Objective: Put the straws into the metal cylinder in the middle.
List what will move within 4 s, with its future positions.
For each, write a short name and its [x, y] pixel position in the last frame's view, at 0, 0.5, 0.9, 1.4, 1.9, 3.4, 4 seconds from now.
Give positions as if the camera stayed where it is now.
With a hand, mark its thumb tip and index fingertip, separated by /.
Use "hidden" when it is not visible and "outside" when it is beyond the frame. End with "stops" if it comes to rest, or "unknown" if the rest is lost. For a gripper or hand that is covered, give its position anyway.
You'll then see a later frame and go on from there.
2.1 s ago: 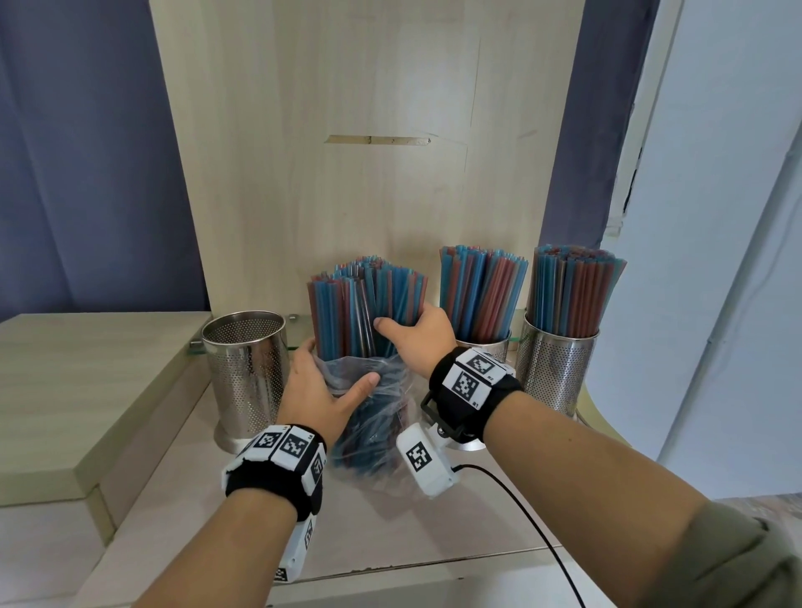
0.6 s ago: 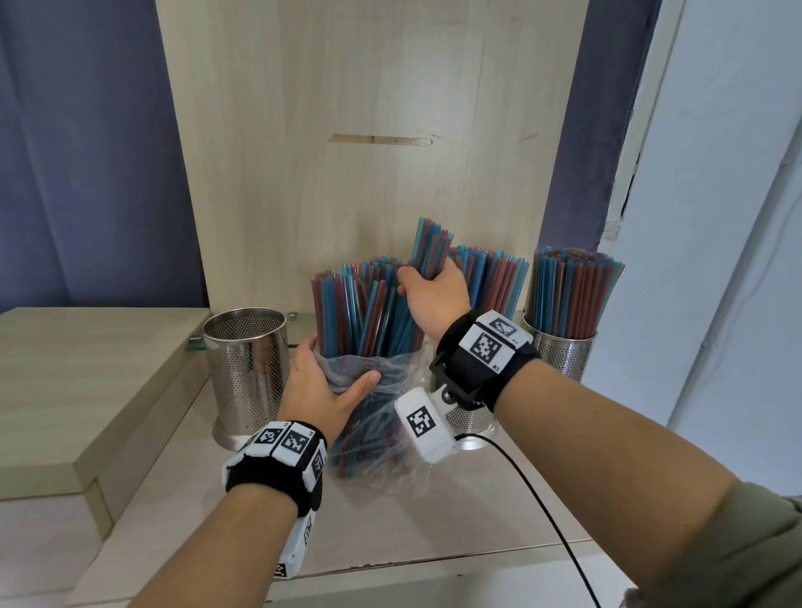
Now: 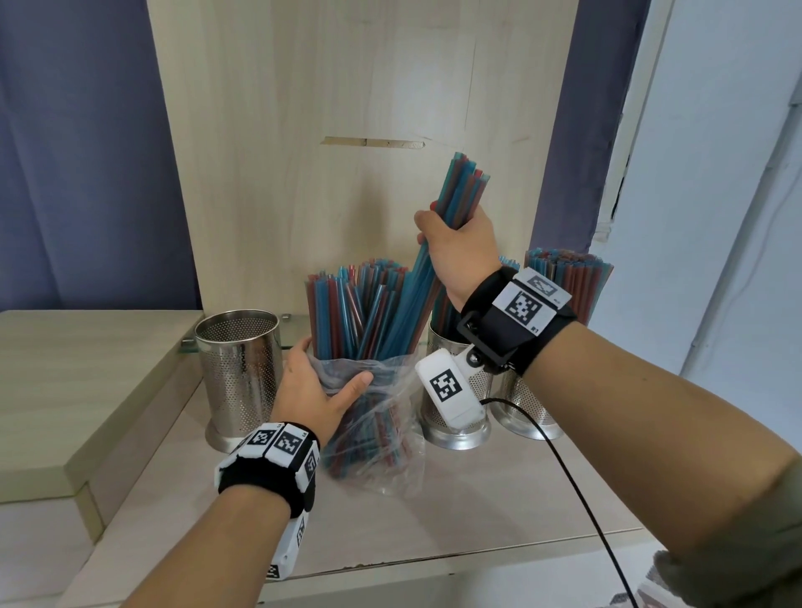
perforated metal cylinder: [456, 399] [456, 399] [456, 399] [456, 399] [456, 399] [456, 399] [473, 386]
bunch of blue and red straws: [435, 257] [471, 231] [547, 204] [531, 226] [503, 248] [480, 308] hidden
right hand: [418, 214]/[429, 214] [460, 177]/[473, 178] [542, 149]/[556, 149] [524, 169]/[537, 168] [481, 205]/[497, 205] [457, 278]/[480, 214] [446, 358]/[487, 316]

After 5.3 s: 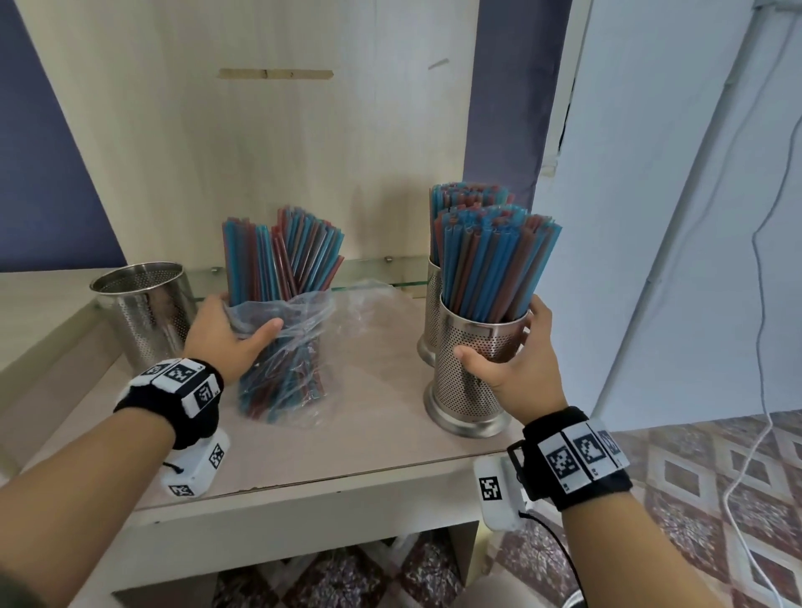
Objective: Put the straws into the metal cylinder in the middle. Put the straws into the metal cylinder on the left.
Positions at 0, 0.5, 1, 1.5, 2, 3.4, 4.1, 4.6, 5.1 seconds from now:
clear plastic bag of straws: [283, 333] [326, 316] [379, 307] [370, 310] [354, 309] [302, 304] [225, 305] stops
perforated metal cylinder: [150, 323] [150, 323] [150, 323] [150, 323] [164, 332] [273, 352] stops
bunch of blue and red straws: hidden hidden hidden hidden hidden hidden [367, 243] [373, 232] [370, 209]
left hand: [280, 320]/[232, 312] [317, 278]/[294, 277] [376, 281]/[341, 292] [304, 285]/[249, 267] [185, 306]/[96, 268] [277, 357]/[242, 279] [280, 354]/[249, 287] stops
right hand: [457, 351]/[512, 294] [455, 351]/[513, 291] [456, 353]/[512, 290] [468, 381]/[500, 388] [342, 312]/[374, 272] [320, 255]/[395, 245] [347, 253]/[385, 244] [368, 235]/[372, 231] [355, 202]/[360, 204]

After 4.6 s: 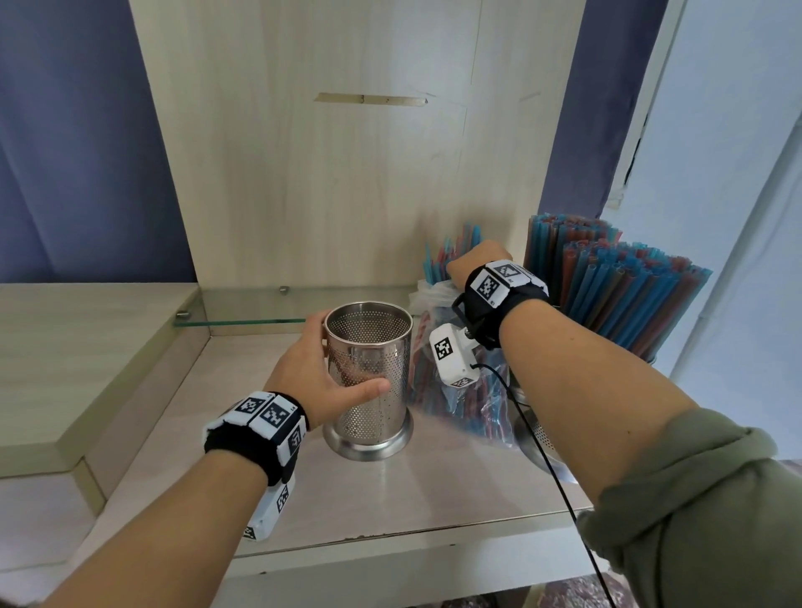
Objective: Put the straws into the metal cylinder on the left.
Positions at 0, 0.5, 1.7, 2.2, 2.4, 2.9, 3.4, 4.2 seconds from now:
bunch of blue and red straws: [466, 261] [465, 237] [410, 217] [368, 293] [365, 292] stops
right hand: [462, 265]/[461, 259] [450, 230]/[452, 232] [401, 151]/[405, 142] [341, 279]/[353, 272] [340, 290]/[351, 287] [448, 218]/[464, 211] [428, 297]/[488, 265] [443, 281]/[461, 287]

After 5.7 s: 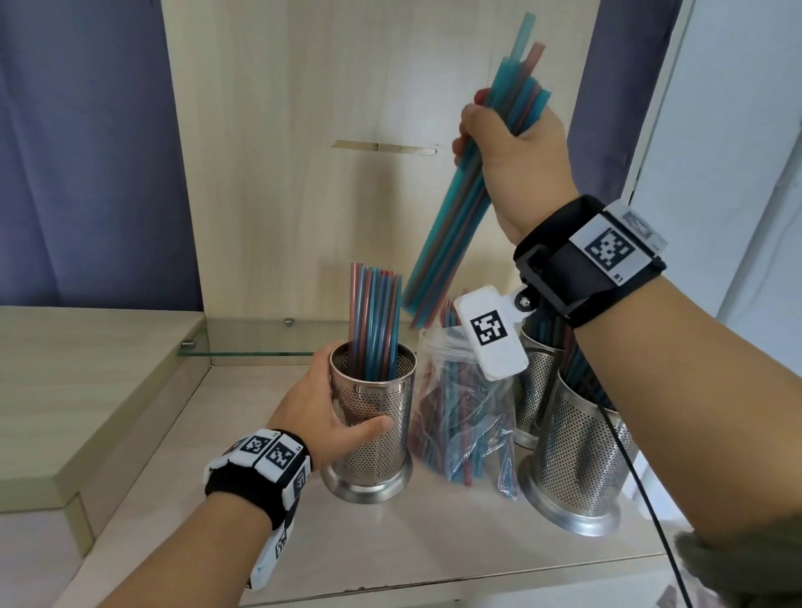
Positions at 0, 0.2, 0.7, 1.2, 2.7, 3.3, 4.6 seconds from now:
clear plastic bag of straws: [464, 401] [464, 401] [464, 401] [464, 401] [545, 447] [506, 438] [504, 391]
perforated metal cylinder: [371, 424] [370, 424] [365, 428] [369, 428] [403, 404] stops
bunch of blue and red straws: [474, 188] [424, 241] [370, 324] [370, 330] hidden hidden hidden
left hand: [392, 424]/[354, 344] [393, 424]/[354, 343] [395, 421]/[353, 343] [393, 422]/[350, 343] [491, 417]/[428, 338] [469, 408]/[414, 336] [460, 332]/[432, 321]
right hand: [469, 114]/[475, 111] [417, 149]/[423, 149] [336, 295]/[347, 294] [354, 314]/[417, 259] [489, 391]/[463, 368] [477, 395]/[466, 362] [413, 421]/[443, 348]

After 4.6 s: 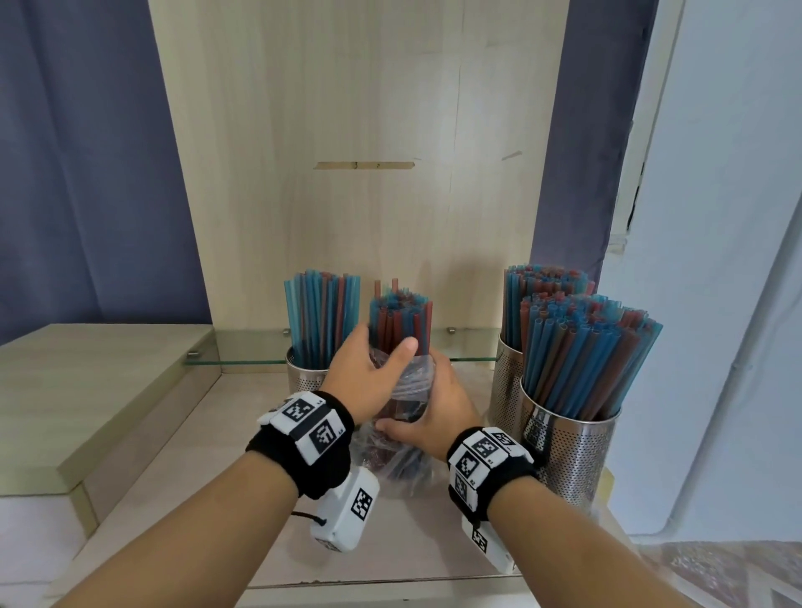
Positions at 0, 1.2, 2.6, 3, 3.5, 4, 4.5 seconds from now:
bunch of blue and red straws: hidden [383, 298] [269, 241] [304, 313] [318, 321] [318, 321] hidden
left hand: [414, 339]/[391, 329] [410, 263]/[396, 269] [259, 139]/[255, 164] [328, 264]/[298, 259] [345, 296]/[283, 250] [335, 296]/[276, 247] [351, 269]/[300, 228]
right hand: [377, 425]/[413, 354] [373, 411]/[423, 337] [379, 415]/[409, 363] stops

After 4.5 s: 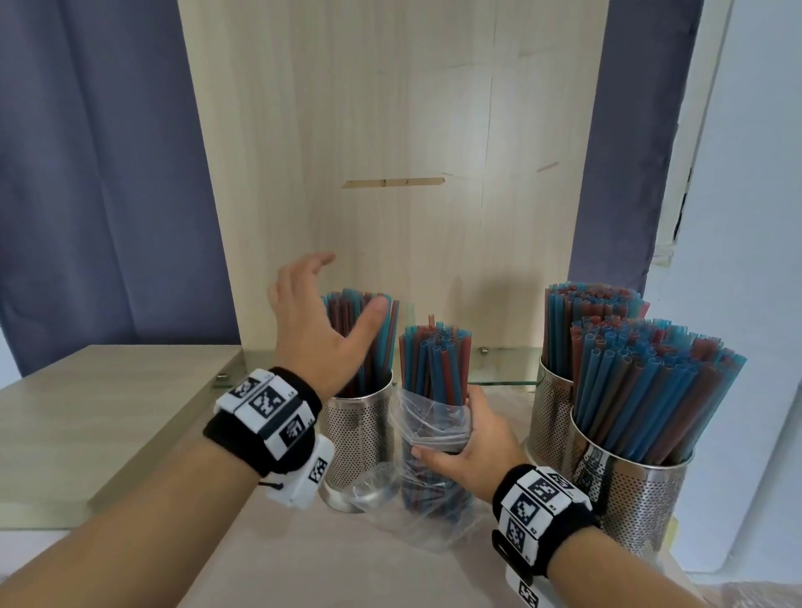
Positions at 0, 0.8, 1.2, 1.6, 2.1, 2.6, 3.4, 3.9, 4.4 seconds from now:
clear plastic bag of straws: [434, 430] [432, 437] [437, 440] [442, 437] [448, 433] stops
bunch of blue and red straws: hidden hidden hidden hidden hidden [426, 358] [421, 330] [427, 322] [411, 270]
left hand: [385, 296]/[331, 252] [451, 389]/[429, 351] [465, 404]/[448, 370] [468, 397]/[435, 338] [452, 375]/[439, 346] [448, 354]/[449, 356] [438, 284]/[444, 269] [448, 247]/[457, 274] [418, 161]/[413, 185]
right hand: [410, 454]/[441, 393] [439, 420]/[437, 414] [409, 456]/[422, 410] [421, 451]/[443, 398] [416, 438]/[447, 381] [416, 444]/[455, 380] [414, 448]/[453, 382] [416, 446]/[451, 383] [417, 440]/[453, 384]

